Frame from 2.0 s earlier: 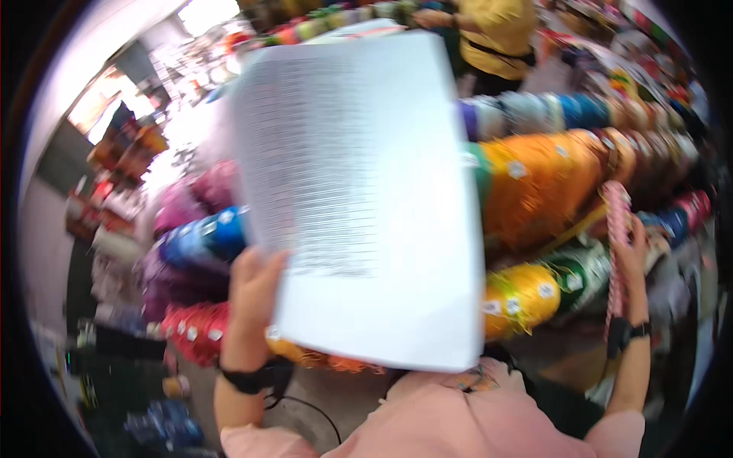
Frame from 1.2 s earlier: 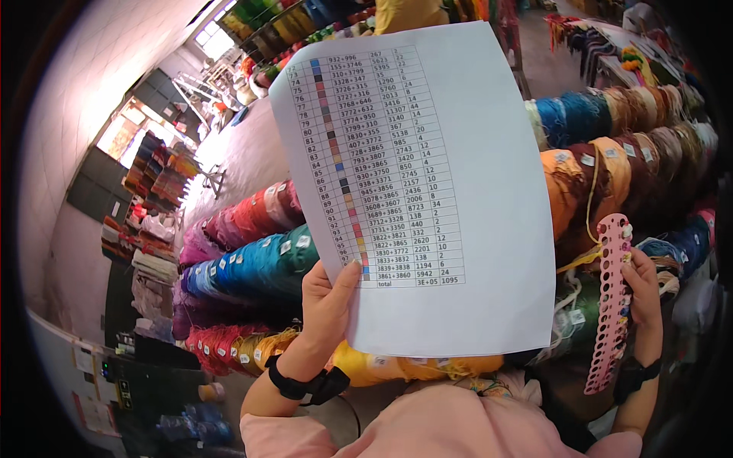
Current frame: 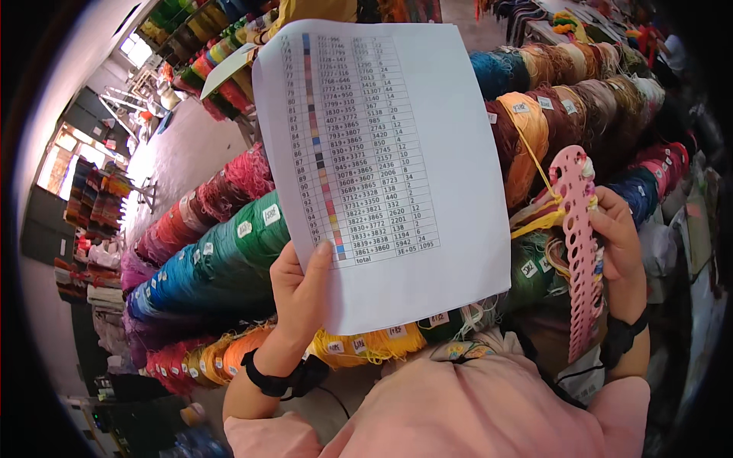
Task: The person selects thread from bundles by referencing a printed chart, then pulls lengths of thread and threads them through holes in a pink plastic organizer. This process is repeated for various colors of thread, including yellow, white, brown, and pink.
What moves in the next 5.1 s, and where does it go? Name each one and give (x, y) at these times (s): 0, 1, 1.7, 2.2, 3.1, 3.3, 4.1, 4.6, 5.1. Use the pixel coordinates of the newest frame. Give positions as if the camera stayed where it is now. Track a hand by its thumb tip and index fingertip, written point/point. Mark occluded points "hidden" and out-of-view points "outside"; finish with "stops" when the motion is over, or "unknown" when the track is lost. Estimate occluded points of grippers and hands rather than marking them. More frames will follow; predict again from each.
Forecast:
printed paper color chart: (384, 172) (539, 155) (543, 161) (665, 100) stops
pink plastic thread organizer: (581, 252) (625, 175) (624, 158) (646, 163) stops
white thread strands: hidden hidden hidden (658, 100) (658, 100) (658, 100) (660, 111) (655, 114) (646, 112)
left hand: (324, 247)/(332, 235) (480, 221)/(471, 205) (501, 256)/(491, 237) (656, 162)/(650, 156) (624, 101)/(630, 95) (624, 103)/(633, 102) stops
right hand: (594, 213)/(584, 200) (610, 153)/(606, 154) (582, 113)/(584, 108) (639, 108)/(636, 106) (638, 129)/(631, 123) (636, 126)/(632, 125) (644, 127)/(642, 129) (640, 141)/(634, 135) (623, 136)/(619, 134)

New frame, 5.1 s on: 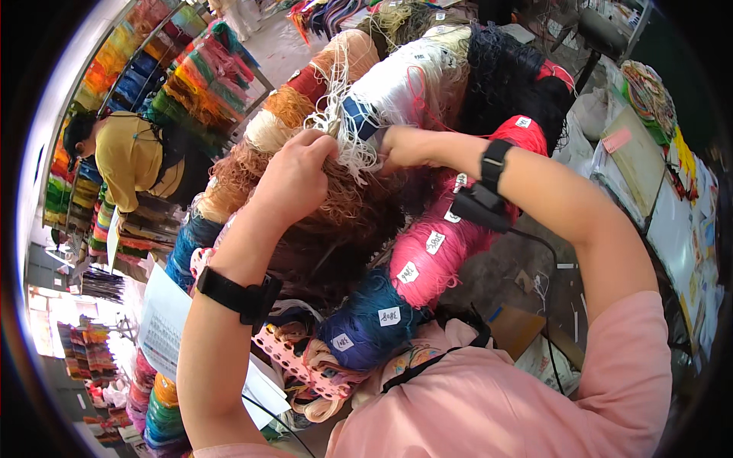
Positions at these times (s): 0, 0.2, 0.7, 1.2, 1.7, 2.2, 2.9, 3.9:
white thread strands: (357, 153) (369, 154) (403, 142) (429, 137) (429, 140) (431, 133) (433, 138) (392, 149)
right hand: (388, 174)/(388, 170) (414, 166)/(417, 169) (447, 150)/(439, 158) (463, 156)/(450, 161) (463, 166)/(450, 176) (468, 155)/(455, 170) (461, 184)/(444, 197) (425, 193)/(408, 175)

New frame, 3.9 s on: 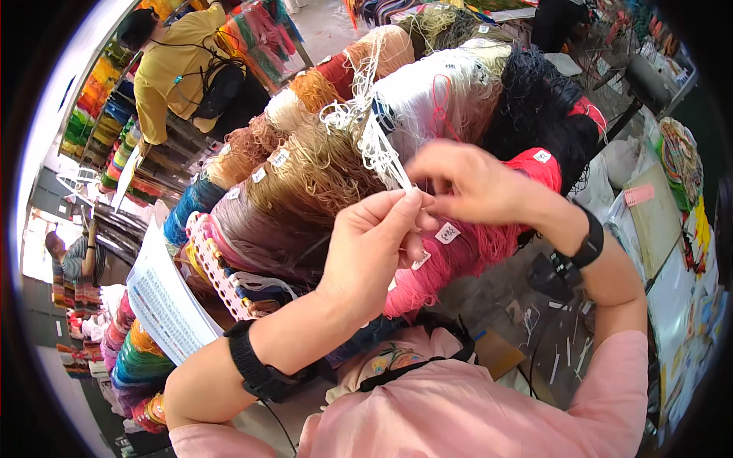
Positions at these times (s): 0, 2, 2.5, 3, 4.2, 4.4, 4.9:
white thread strands: (389, 160) hidden (165, 432) (134, 449) (157, 412) (155, 401) (170, 409)
right hand: (426, 207)/(413, 184) (377, 94)/(361, 77) (374, 179)/(392, 170) (86, 395)/(90, 383) unknown

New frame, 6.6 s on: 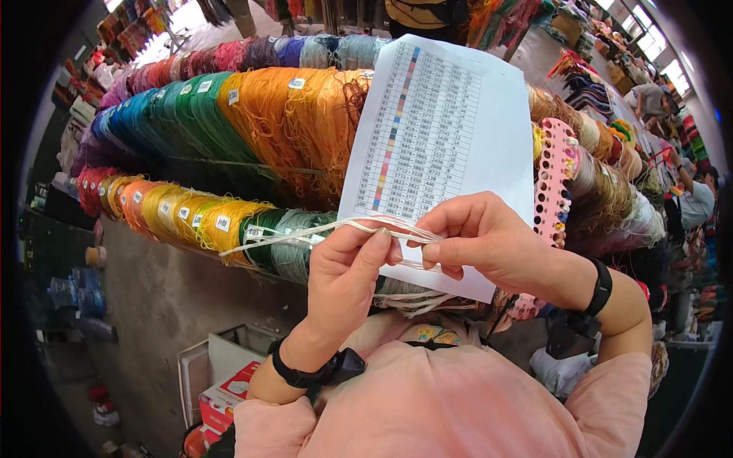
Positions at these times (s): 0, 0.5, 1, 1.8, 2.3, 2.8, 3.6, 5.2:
pink plastic thread organizer: (550, 212) (550, 212) (550, 212) (537, 239) (543, 231) (550, 235) (539, 234) (541, 228)
white thread strands: (387, 227) (603, 250) (679, 260) (597, 227) (594, 215) (592, 214) (573, 195) (445, 162)
left hand: (379, 236)/(396, 223) (259, 241)/(290, 253) (478, 260)/(478, 271) (546, 193)/(540, 198) (537, 157)/(538, 163) (548, 156)/(549, 165) (524, 145)/(523, 150) (318, 198)/(321, 183)

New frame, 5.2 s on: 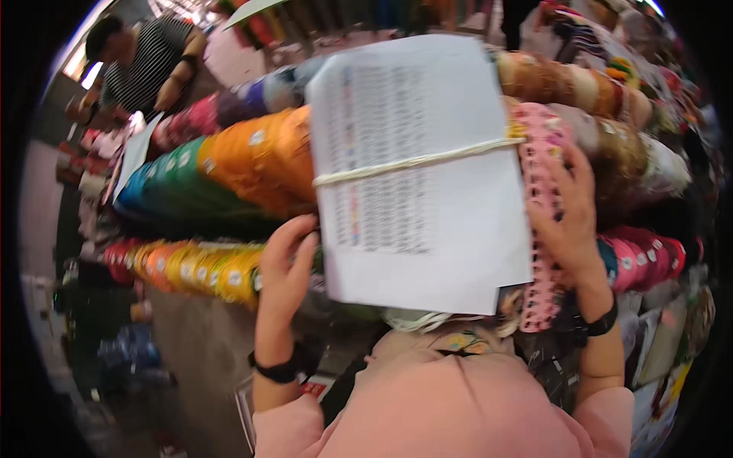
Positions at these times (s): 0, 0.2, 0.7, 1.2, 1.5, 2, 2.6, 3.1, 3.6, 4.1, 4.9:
printed paper color chart: (418, 174) (406, 177) (409, 184) (410, 194) (413, 191) (411, 183) (442, 187) stops
pink plastic thread organizer: (541, 215) (537, 215) (538, 213) (536, 215) (537, 213) (540, 214) (519, 193) stops
reddish-brown thread strands: hidden hidden hidden hidden hidden hidden hidden (535, 80) (548, 72) (535, 72) (551, 62)
left hand: (304, 243)/(303, 227) (321, 234)/(321, 214) (347, 247)/(337, 215) (367, 248)/(355, 215) (372, 245)/(361, 213) (369, 244)/(363, 217) (299, 266)/(299, 242) outside (531, 71)/(542, 74) (508, 78)/(521, 79) (548, 51)/(555, 63)
right hand: (539, 202)/(549, 160) (531, 193)/(531, 148) (535, 192)/(533, 146) (531, 193)/(530, 149) (530, 193)/(531, 150) (534, 190)/(535, 151) (582, 114)/(578, 114) (534, 72)/(538, 75) (541, 61)/(537, 62) (541, 77)/(544, 82) (559, 57)/(557, 59)

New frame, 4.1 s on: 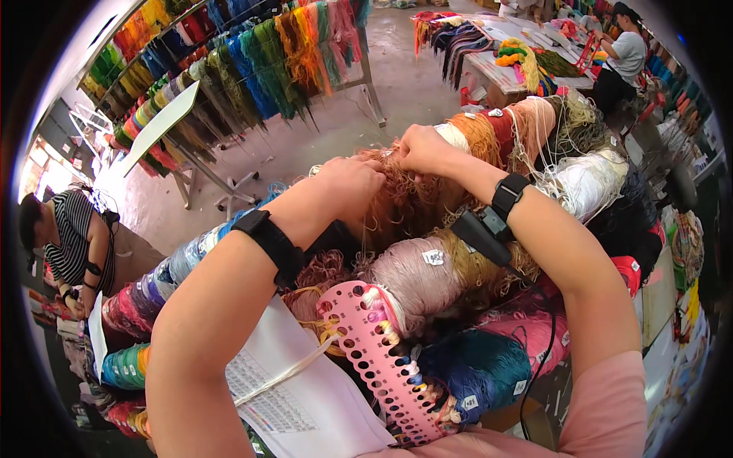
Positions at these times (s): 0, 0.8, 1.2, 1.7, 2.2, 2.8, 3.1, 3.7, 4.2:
reddish-brown thread strands: (392, 163) (400, 150) (396, 146) (390, 153) (399, 152) (395, 152) (391, 153) stops
left hand: (355, 197)/(377, 181) (393, 134)/(410, 143) (382, 119)/(396, 123) (371, 123)/(379, 125) (364, 124)/(381, 130) (371, 138)/(390, 152) (389, 132)/(389, 138) stops
right hand: (403, 162)/(408, 167) (407, 139)/(404, 145) (404, 142)/(402, 149) (406, 154)/(411, 158) (405, 137)/(402, 139) (401, 135)/(396, 139) (397, 139)/(393, 145) stops

